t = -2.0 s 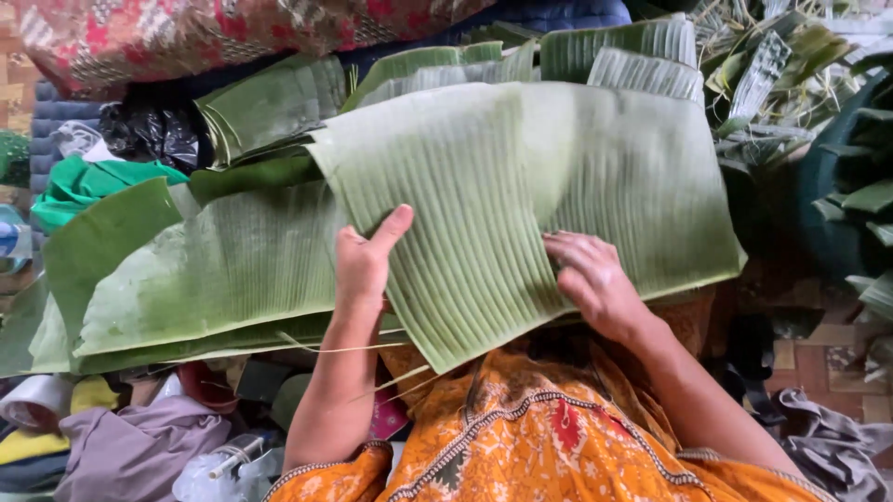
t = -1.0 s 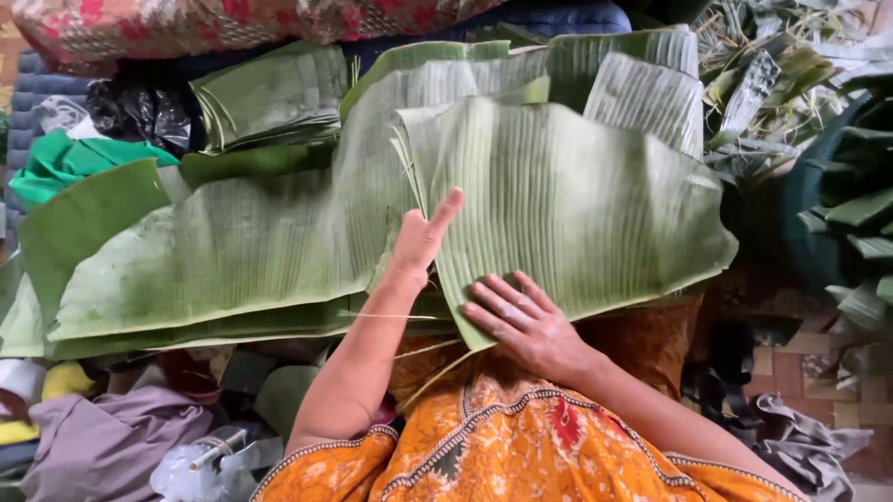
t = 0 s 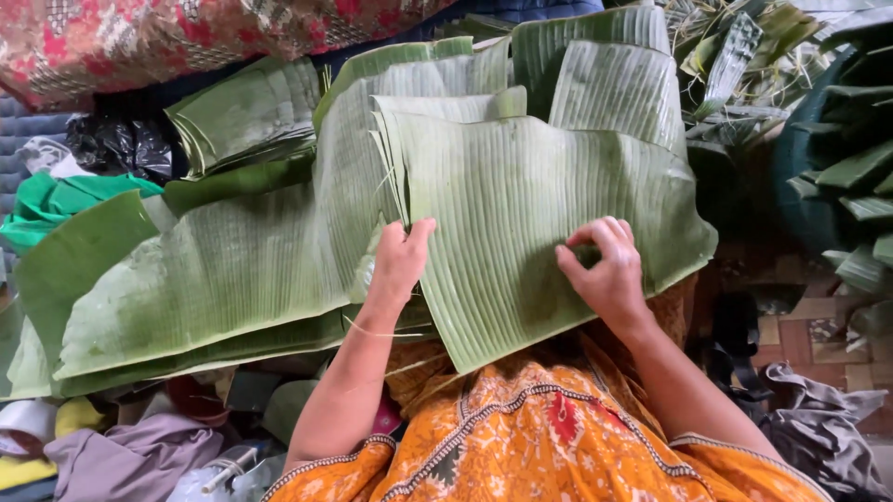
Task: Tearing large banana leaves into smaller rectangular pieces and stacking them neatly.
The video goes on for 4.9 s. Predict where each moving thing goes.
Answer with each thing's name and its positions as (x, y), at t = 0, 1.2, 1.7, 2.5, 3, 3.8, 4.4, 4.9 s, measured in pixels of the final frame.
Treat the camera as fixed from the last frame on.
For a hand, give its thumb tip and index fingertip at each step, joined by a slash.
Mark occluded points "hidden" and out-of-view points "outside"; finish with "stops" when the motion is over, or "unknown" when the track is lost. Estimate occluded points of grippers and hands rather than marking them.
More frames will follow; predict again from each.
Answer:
stack of pale banana leaf pieces: (458, 223) (199, 178) (455, 198) (493, 212) (379, 140) (336, 81) (21, 192) (209, 148)
pale banana leaf section: (558, 230) (643, 211) (561, 238) (624, 237) (601, 225) (548, 205) (548, 205) (557, 215)
left hand: (433, 220)/(424, 250) (238, 210)/(238, 224) (444, 200)/(425, 222) (477, 234)/(454, 272) (365, 152)/(351, 162) (340, 133)/(359, 117) (77, 205)/(108, 177) (244, 164)/(251, 166)
right hand: (560, 251)/(571, 247) (621, 283)/(604, 254) (494, 327)/(461, 301) (562, 235)/(570, 231) (550, 264)/(544, 235) (466, 171)/(466, 176) (647, 186)/(624, 160) (587, 237)/(581, 216)

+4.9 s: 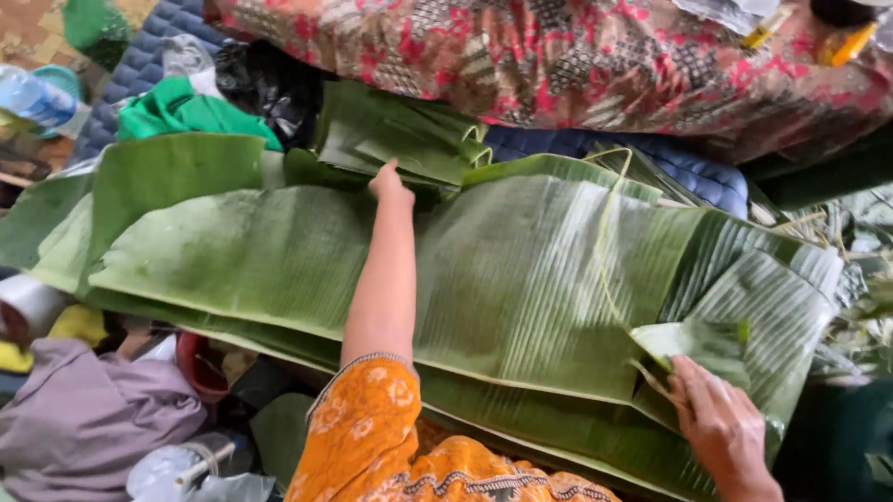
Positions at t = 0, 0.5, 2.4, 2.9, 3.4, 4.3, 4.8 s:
stack of pale banana leaf pieces: (398, 137) (460, 146) stops
long glossy banana leaf: (426, 272) (426, 272) (679, 265) (685, 200) (619, 290) (592, 304) (610, 306)
left hand: (391, 158)/(391, 162) (364, 248)/(356, 235) (615, 316)/(599, 264) (494, 248)/(524, 238) (357, 281)/(373, 274) (335, 303)/(319, 270) (338, 367)/(313, 313)
right hand: (685, 379)/(691, 358) outside unknown

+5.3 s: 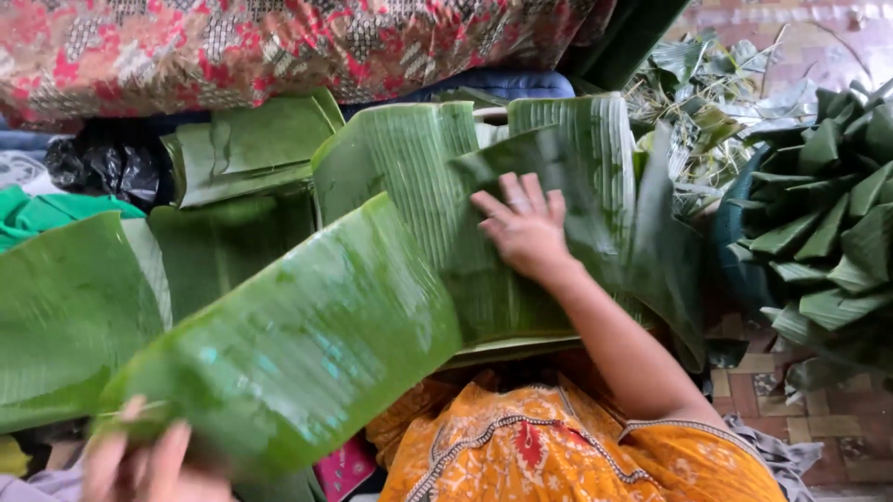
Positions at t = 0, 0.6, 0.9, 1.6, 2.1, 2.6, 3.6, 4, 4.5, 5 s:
stack of dark banana leaf pieces: (293, 342) (388, 283) (386, 281) (333, 372) (414, 281) (413, 270) (412, 253) (411, 254) (396, 273) (400, 272)
small banana leaf tip: hidden hidden hidden hidden hidden (365, 279) (391, 350) (458, 286) hidden hidden
left hand: (187, 434)/(181, 408) (294, 324)/(276, 317) (293, 325)/(280, 320) (272, 379)/(262, 347) (349, 286)/(339, 271) (379, 278)/(366, 271) (388, 356)/(384, 331) (443, 325)/(438, 291) (352, 282)/(324, 268) (371, 285)/(348, 265)
right hand: (485, 223)/(480, 198) (479, 236)/(477, 222) (402, 295)/(416, 289) (392, 278)/(394, 257) (485, 187)/(437, 210) (406, 297)/(424, 290) (434, 275)/(441, 253) (474, 307)/(462, 295) (509, 297)/(522, 239) (517, 348)/(520, 270)

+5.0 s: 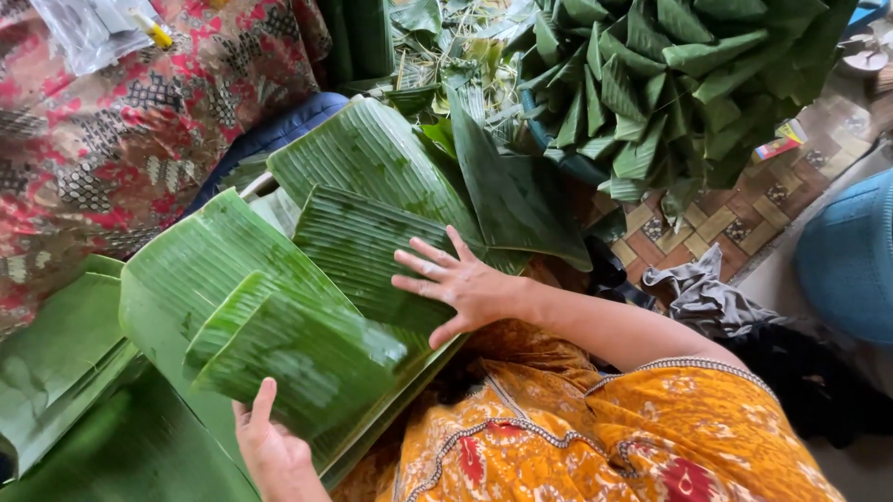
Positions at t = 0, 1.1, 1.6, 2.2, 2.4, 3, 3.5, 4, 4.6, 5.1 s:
long glossy banana leaf: (516, 188) (445, 144) (457, 228) (409, 203) (373, 256) (374, 272) (394, 261) (410, 232) (353, 275) (378, 280)
stack of dark banana leaf pieces: (293, 356) (282, 381) (293, 330) (245, 374) (282, 355) (302, 352) (268, 376) (143, 407) (274, 360) (296, 353)
left hand: (269, 390)/(240, 383) (250, 421)/(251, 426) (263, 353)/(277, 356) (213, 387)/(238, 384) (266, 349)/(281, 348) (286, 361)/(286, 365) (274, 371)/(274, 378) (145, 436)/(155, 448) (272, 349)/(293, 350) (300, 351)/(300, 360)
right hand: (438, 348)/(397, 279) (491, 201)/(478, 167) (384, 400)/(327, 386) (422, 266)/(381, 243) (379, 360)/(324, 364) (383, 339)/(372, 327) (388, 315)/(399, 303) (404, 328)/(370, 310) (376, 387)/(331, 378) (400, 335)/(398, 332)

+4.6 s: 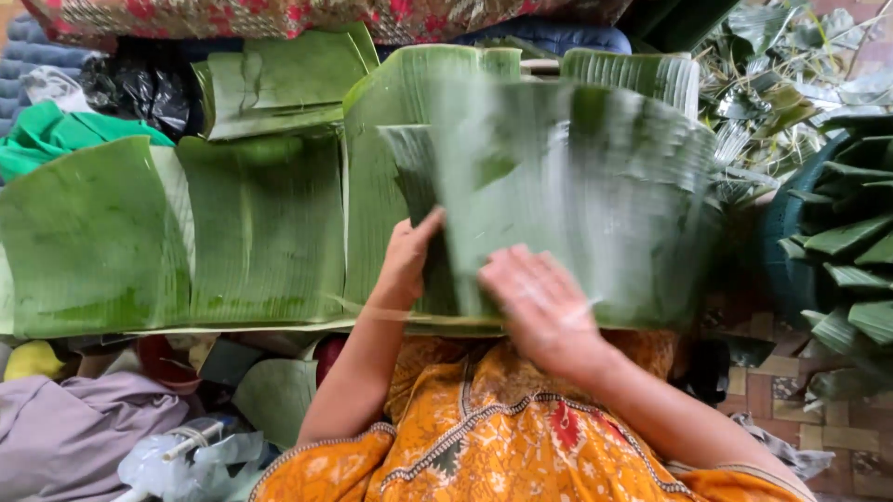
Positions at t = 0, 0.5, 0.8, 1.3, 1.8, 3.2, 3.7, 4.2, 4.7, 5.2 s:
long glossy banana leaf: (572, 202) (548, 223) (547, 227) (624, 210) (625, 203) (566, 222) (580, 222) (642, 200) (617, 224) (580, 217)
stack of dark banana leaf pieces: (426, 216) (439, 225) (446, 227) (388, 174) (192, 169) (425, 207) (433, 209) (394, 173) (294, 161) (438, 200)
left hand: (435, 207)/(440, 221) (445, 226)/(436, 232) (447, 228)/(439, 231) (397, 218)/(383, 222) (181, 197)/(181, 197) (442, 207)/(431, 216) (430, 205)/(422, 227) (397, 217)/(389, 240) (286, 195)/(279, 216) (440, 192)/(435, 205)
right hand: (507, 301)/(486, 265) (532, 279)/(536, 275) (543, 273)/(561, 273) (525, 290)/(541, 231) (579, 287)/(564, 254) (462, 332)/(445, 290) (532, 254)/(549, 253) (525, 257)/(530, 218) (559, 277)/(540, 242) (548, 311)/(514, 281)

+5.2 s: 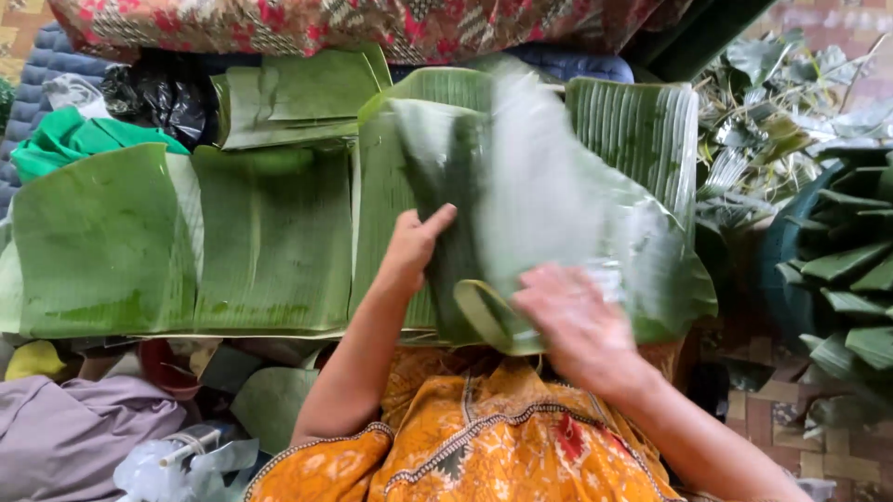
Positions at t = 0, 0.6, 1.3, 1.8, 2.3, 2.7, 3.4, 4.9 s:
long glossy banana leaf: (586, 230) (578, 263) (632, 253) (617, 257) (540, 249) (509, 250) (598, 254) (517, 330)
stack of dark banana leaf pieces: (446, 209) (460, 234) (415, 192) (355, 186) (445, 228) (457, 215) (431, 201) (294, 186)
left hand: (449, 201)/(443, 214) (445, 227)/(443, 241) (399, 228)/(396, 249) (358, 202)/(348, 220) (447, 219)/(441, 231) (457, 233)/(449, 242) (417, 210)/(411, 220) (250, 188)/(274, 190)
right hand: (552, 322)/(519, 291) (534, 290)/(533, 283) (536, 291)/(551, 238) (554, 305)/(545, 271) (529, 320)/(500, 292) (489, 309)/(482, 260) (623, 203)/(621, 181) (474, 271)/(493, 278)

